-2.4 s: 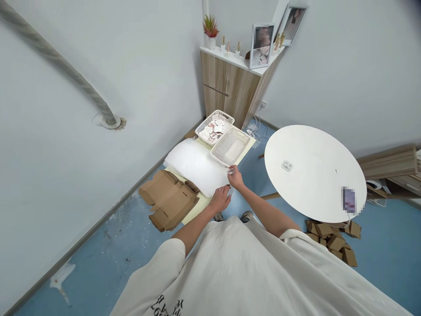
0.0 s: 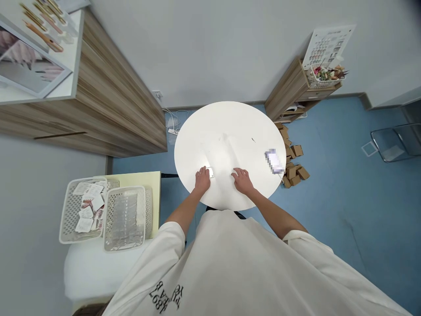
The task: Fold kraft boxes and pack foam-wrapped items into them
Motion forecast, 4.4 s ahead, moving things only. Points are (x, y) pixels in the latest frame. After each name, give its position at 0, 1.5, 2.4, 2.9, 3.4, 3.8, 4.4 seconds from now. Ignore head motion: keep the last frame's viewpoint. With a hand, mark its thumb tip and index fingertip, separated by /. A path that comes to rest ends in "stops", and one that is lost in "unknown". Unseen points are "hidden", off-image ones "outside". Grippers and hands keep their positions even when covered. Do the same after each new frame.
white foam sheet: (222, 162) (228, 174) (227, 173) (229, 175) (228, 176) (228, 172) (232, 173)
small clear plastic case: (209, 172) (228, 172) (227, 172) hidden hidden hidden hidden
left hand: (208, 179)/(210, 172) (228, 191)/(226, 181) (228, 184)/(233, 179) (226, 178)/(230, 172) (229, 181)/(230, 178) (227, 180)/(232, 170) (228, 179)/(230, 167)
right hand: (238, 182)/(231, 175) (241, 184)/(238, 184) (238, 172)/(238, 174) (241, 175)/(235, 170) (236, 181)/(231, 179) (234, 173)/(231, 170) (240, 174)/(245, 172)

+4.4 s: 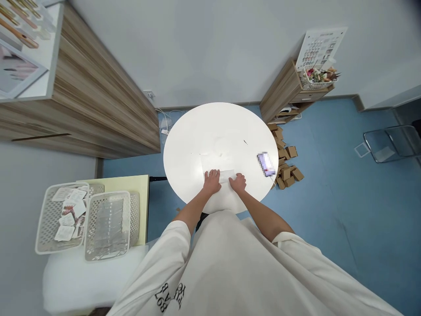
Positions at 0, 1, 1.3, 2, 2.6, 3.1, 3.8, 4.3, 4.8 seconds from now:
white foam sheet: (223, 177) (213, 167) (213, 168) (217, 167) (218, 166) (218, 166) (219, 171) (219, 172) (196, 170)
left hand: (218, 183)/(221, 171) (212, 192)/(220, 186) (209, 187)/(207, 179) (216, 180)/(215, 179) (215, 182)/(219, 178) (217, 185)/(221, 175) (217, 182)/(215, 172) (219, 188)/(218, 175) (196, 186)/(194, 173)
right hand: (231, 178)/(236, 175) (222, 179)/(220, 177) (222, 181)/(219, 176) (224, 186)/(218, 176) (226, 186)/(219, 178) (227, 188)/(220, 177) (221, 176)/(221, 171) (223, 180)/(222, 173) (200, 180)/(198, 172)

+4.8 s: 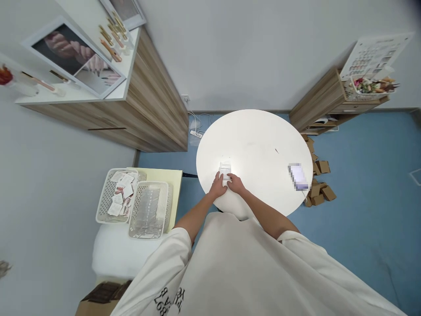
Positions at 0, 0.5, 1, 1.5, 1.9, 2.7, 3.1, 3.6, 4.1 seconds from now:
left hand: (226, 188)/(224, 174) (215, 187)/(216, 174) (218, 195)/(217, 183) (216, 230)/(212, 217) (184, 273)/(178, 261) outside outside outside outside
right hand: (230, 182)/(227, 174) (221, 184)/(221, 174) (230, 191)/(226, 184) (222, 219)/(216, 216) (190, 256)/(184, 254) outside outside outside outside

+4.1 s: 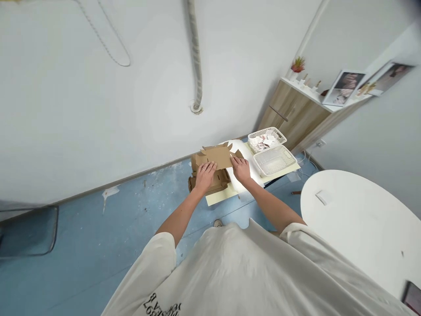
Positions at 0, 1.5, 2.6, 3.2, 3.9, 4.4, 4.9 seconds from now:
kraft cardboard box: (218, 157) (373, 233) (364, 226) (368, 227) stops
left hand: (213, 175)/(219, 163) (345, 231)/(352, 235) (345, 232)/(349, 234) (348, 232)/(359, 233) (350, 231)/(358, 232) (338, 218)/(342, 214) (347, 229)/(354, 224)
right hand: (234, 166)/(231, 157) (377, 265)/(375, 254) (359, 248)/(354, 242) (390, 241)/(379, 237) (359, 243)/(368, 235) (357, 242)/(369, 234) (355, 242)/(368, 235)

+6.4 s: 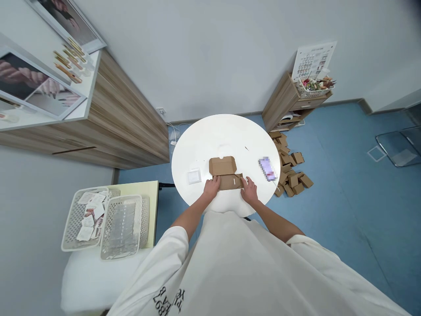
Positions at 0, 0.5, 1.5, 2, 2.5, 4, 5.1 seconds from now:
white foam sheet: (194, 176) (194, 176) (194, 176) (194, 176) (194, 176) (223, 179) (224, 181)
left hand: (217, 189)/(221, 178) (217, 190)/(220, 179) (217, 190)/(219, 180) (217, 190)/(219, 181) (217, 188)/(218, 179) (221, 183)/(220, 178) (225, 189)/(228, 187)
right hand: (244, 190)/(242, 177) (240, 184)/(237, 176) (232, 187)/(233, 184) (232, 189)/(232, 182) (234, 188)/(229, 174) stops

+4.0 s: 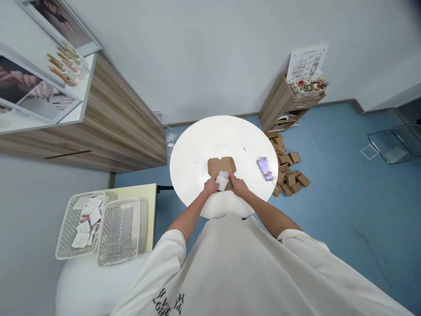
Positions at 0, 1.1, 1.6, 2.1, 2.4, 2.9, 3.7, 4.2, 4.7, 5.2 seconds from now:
left hand: (220, 184)/(219, 179) (224, 190)/(227, 188) (208, 176)/(206, 171) (208, 166)/(210, 168) (203, 162)/(211, 166) (212, 180)/(212, 178) (212, 182)/(209, 173) (211, 181)/(211, 175) stops
right hand: (234, 188)/(230, 171) (235, 188)/(229, 173) (236, 173)/(238, 166) (237, 165)/(233, 167) (241, 162)/(233, 164) (231, 177)/(230, 175) (232, 182)/(232, 172) stops

